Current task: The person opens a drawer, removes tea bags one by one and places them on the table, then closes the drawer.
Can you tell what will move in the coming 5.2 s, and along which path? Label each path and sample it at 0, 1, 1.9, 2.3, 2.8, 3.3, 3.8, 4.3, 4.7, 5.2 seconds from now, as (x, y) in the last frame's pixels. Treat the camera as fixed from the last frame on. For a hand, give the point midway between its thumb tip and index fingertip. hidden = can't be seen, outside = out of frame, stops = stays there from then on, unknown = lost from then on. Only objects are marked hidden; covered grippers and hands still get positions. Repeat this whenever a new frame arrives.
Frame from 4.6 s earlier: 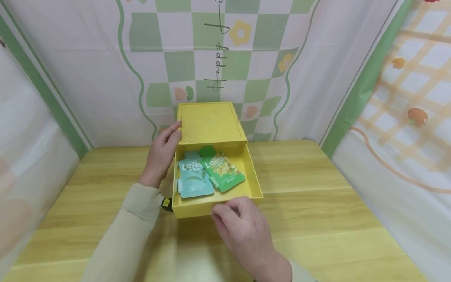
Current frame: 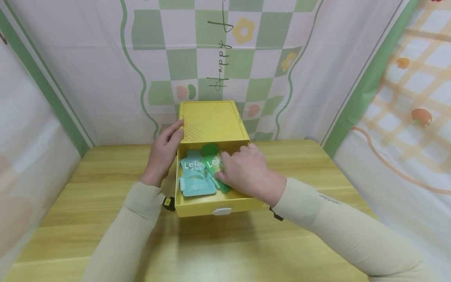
green tea packet with yellow flowers: (218, 166) (219, 166) (220, 164) (221, 162) (222, 159) (226, 150) (236, 139) (251, 130) (260, 124) (269, 122)
right hand: (232, 170) (233, 165) (233, 162) (237, 167) (238, 163) (242, 155) (253, 141) (266, 133) (275, 130) (283, 127)

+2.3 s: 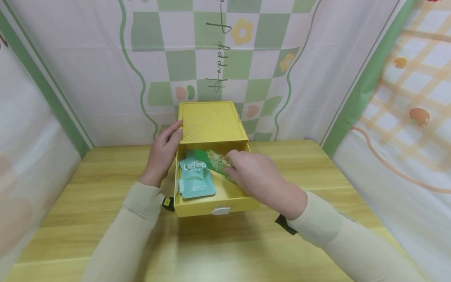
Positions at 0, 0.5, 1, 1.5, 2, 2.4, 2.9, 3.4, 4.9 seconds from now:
green tea packet with yellow flowers: (219, 162) (220, 158) (224, 150) (235, 139) (249, 130) (258, 124) (267, 122) (265, 128) (256, 149)
right hand: (236, 167) (237, 163) (241, 155) (252, 141) (264, 133) (273, 130) (282, 127) (280, 134) (268, 159)

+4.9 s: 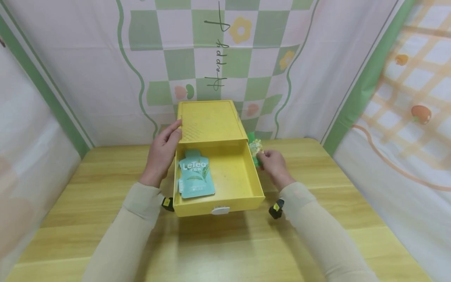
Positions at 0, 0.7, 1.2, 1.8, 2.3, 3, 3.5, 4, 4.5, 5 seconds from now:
green tea packet with yellow flowers: (256, 148) (256, 153) (255, 153) (256, 155) (257, 156) (255, 155) (256, 160) stops
right hand: (268, 158) (268, 166) (267, 166) (267, 169) (269, 170) (270, 169) (273, 160) (276, 140) (269, 129) (244, 142)

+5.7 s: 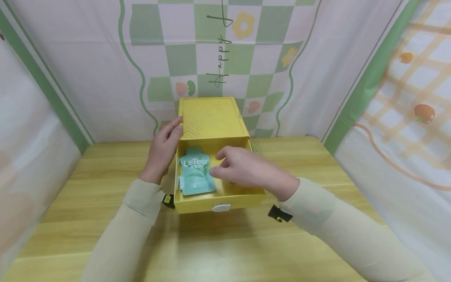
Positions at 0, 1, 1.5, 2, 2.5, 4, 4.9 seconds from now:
light blue tea packet: (197, 172) (196, 172) (196, 172) (195, 174) (195, 172) (212, 166) (227, 142)
right hand: (222, 165) (215, 170) (214, 171) (210, 175) (209, 171) (228, 163) (248, 137)

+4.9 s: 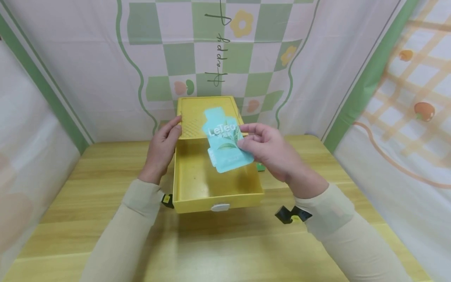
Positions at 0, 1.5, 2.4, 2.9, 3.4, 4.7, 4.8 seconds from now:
light blue tea packet: (226, 141) (268, 115) (271, 128) (272, 138) (270, 145) (271, 156) (271, 155)
right hand: (247, 136) (283, 122) (288, 133) (291, 142) (291, 148) (291, 159) (292, 159)

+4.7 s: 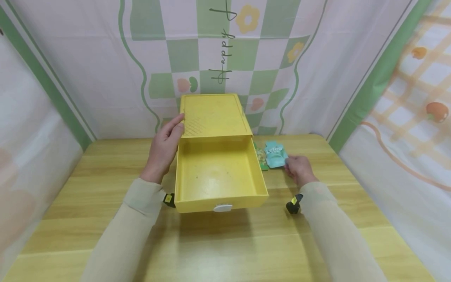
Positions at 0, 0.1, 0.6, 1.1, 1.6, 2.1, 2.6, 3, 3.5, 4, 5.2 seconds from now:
right hand: (296, 159) (296, 159) (296, 164) (298, 163) (298, 163) (298, 163) (299, 163) (298, 162) (300, 157) (296, 147) (278, 133)

